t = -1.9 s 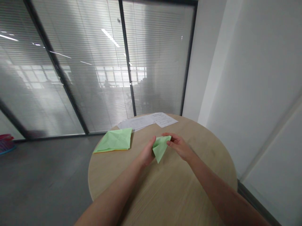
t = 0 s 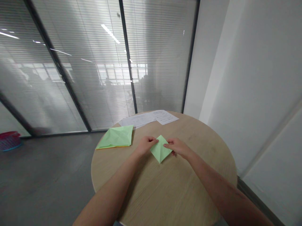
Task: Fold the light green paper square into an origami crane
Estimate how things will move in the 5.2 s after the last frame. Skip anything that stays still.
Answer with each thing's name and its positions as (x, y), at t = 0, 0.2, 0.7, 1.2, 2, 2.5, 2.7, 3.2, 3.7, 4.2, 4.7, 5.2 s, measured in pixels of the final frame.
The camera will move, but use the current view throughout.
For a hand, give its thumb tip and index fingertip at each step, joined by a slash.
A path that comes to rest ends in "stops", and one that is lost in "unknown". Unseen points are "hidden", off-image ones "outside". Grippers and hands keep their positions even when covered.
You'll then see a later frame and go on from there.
folded light green origami paper: (161, 149) (158, 145) (163, 138) (163, 139) (157, 137) (159, 144) (159, 145) (159, 143) (159, 144) (161, 147) (161, 144) (154, 138)
left hand: (159, 140)/(156, 145) (156, 137)/(154, 142) (160, 141)/(156, 146) (159, 143)/(156, 147) (153, 133)/(153, 137) (158, 138)/(158, 141) (153, 134)/(154, 136) (159, 138)/(159, 141) (159, 139)/(158, 143) (160, 138)/(159, 144) (160, 139)/(160, 143) (154, 133)/(153, 135)
right hand: (163, 146)/(163, 147) (164, 144)/(166, 146) (170, 135)/(171, 136) (164, 142)/(163, 141) (163, 146)/(163, 143) (162, 146)/(161, 143) (162, 147)/(160, 143) (164, 143)/(163, 135) (166, 139)/(166, 138) (162, 143)/(163, 141) (163, 143)/(165, 134) (163, 148)/(161, 137)

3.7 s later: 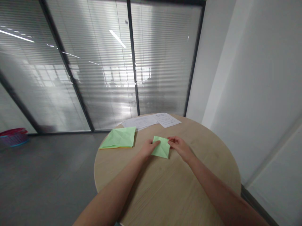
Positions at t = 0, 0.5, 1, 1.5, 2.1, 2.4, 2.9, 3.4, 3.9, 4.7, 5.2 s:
folded light green origami paper: (161, 147) (162, 149) (163, 146) (156, 141) (158, 141) (159, 146) (163, 152) (165, 149) (167, 147) (167, 149) (164, 153)
left hand: (161, 141)/(160, 145) (162, 141)/(161, 147) (163, 142)/(162, 146) (156, 135)/(156, 137) (157, 136)/(157, 139) (159, 140)/(159, 143) (163, 146)/(161, 146) (162, 142)/(159, 142) (159, 139)/(158, 140) (163, 144)/(161, 137) (163, 145)/(161, 140)
right hand: (168, 142)/(168, 141) (164, 146)/(165, 143) (165, 146)/(167, 137) (165, 151)/(163, 140) (165, 152)/(167, 153) (168, 147)/(166, 142) (166, 146)/(167, 148) (166, 146)/(164, 147) (167, 143)/(166, 144) (167, 144)/(165, 146) (164, 147)/(163, 150)

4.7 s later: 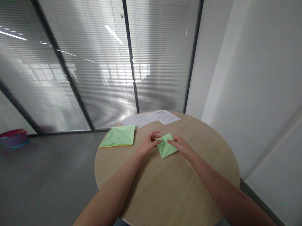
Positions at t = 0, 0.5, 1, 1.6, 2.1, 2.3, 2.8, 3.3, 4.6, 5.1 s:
folded light green origami paper: (167, 146) (164, 150) (165, 148) (166, 144) (168, 141) (169, 139) (166, 146) (166, 149) stops
left hand: (162, 141)/(160, 134) (163, 142)/(161, 137) (163, 141)/(162, 138) (165, 145)/(162, 140) (165, 150)/(165, 141) (164, 152)/(165, 142) (161, 141)/(164, 136) (162, 141)/(164, 140) (162, 141)/(162, 144) (162, 140)/(160, 144)

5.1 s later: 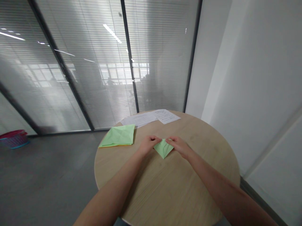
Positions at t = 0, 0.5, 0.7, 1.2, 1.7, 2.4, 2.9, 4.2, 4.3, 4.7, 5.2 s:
folded light green origami paper: (164, 148) (163, 148) (164, 146) (163, 146) (164, 144) (162, 144) (164, 143) (162, 139) (163, 139) (165, 144) (167, 144)
left hand: (162, 140)/(160, 144) (162, 138)/(160, 145) (160, 137)/(158, 144) (159, 136)/(154, 143) (160, 138)/(160, 135) (157, 137)/(157, 137) (161, 141)/(161, 134) (155, 140)/(158, 131) (155, 141)/(159, 131) (160, 137)/(162, 135) (163, 138)/(164, 136)
right hand: (165, 141)/(164, 144) (165, 140)/(164, 144) (166, 139)/(164, 142) (166, 139)/(164, 142) (167, 137)/(165, 140) (166, 138)/(163, 140) (167, 136)/(165, 138) (169, 139)/(165, 133) (169, 140)/(165, 133) (167, 138)/(167, 136) (167, 138)/(166, 136)

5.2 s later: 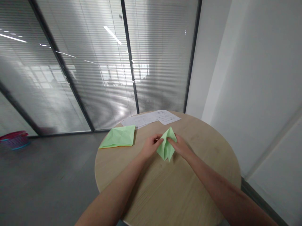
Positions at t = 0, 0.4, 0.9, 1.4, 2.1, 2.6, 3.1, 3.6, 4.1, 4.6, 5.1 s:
folded light green origami paper: (167, 144) (164, 143) (163, 142) (164, 144) (163, 150) (161, 149) stops
left hand: (163, 139)/(165, 137) (158, 137)/(157, 135) (160, 140)/(163, 137) (161, 143)/(166, 138) (161, 139)/(162, 140) (158, 134)/(157, 140) (157, 133)/(159, 138) (160, 139)/(161, 134) (160, 141)/(160, 138) (156, 133)/(159, 136) (156, 131)/(157, 135)
right hand: (167, 138)/(167, 137) (172, 133)/(165, 134) (168, 136)/(164, 135) (166, 139)/(165, 137) (166, 142)/(166, 145) (167, 135)/(161, 139) (161, 144)/(159, 143) (162, 143)/(160, 144) (161, 147)/(158, 145) (162, 147)/(159, 145) (162, 148)/(161, 148)

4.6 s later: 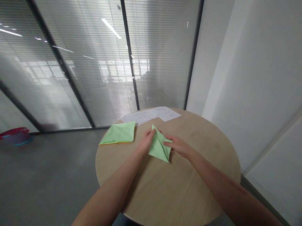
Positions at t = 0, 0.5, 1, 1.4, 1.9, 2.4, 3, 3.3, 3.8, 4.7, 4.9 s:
folded light green origami paper: (159, 146) (160, 146) (163, 141) (163, 142) (161, 140) (162, 136) (161, 131) (160, 132) (162, 136) stops
left hand: (157, 129)/(160, 133) (156, 128)/(157, 132) (164, 139)/(164, 139) (164, 138)/(163, 140) (160, 136)/(161, 138) (160, 133)/(159, 133) (157, 126)/(162, 129) (161, 131)/(162, 130) (161, 132)/(162, 133) (163, 133)/(164, 134) (165, 136)/(164, 135)
right hand: (162, 144)/(159, 141) (162, 144)/(161, 144) (165, 138)/(163, 138) (164, 139)/(164, 140) (167, 137)/(165, 135) (164, 139)/(164, 139) (166, 140)/(163, 138) (163, 144)/(161, 138) (169, 133)/(171, 128) (166, 137)/(167, 136) (166, 137)/(170, 135)

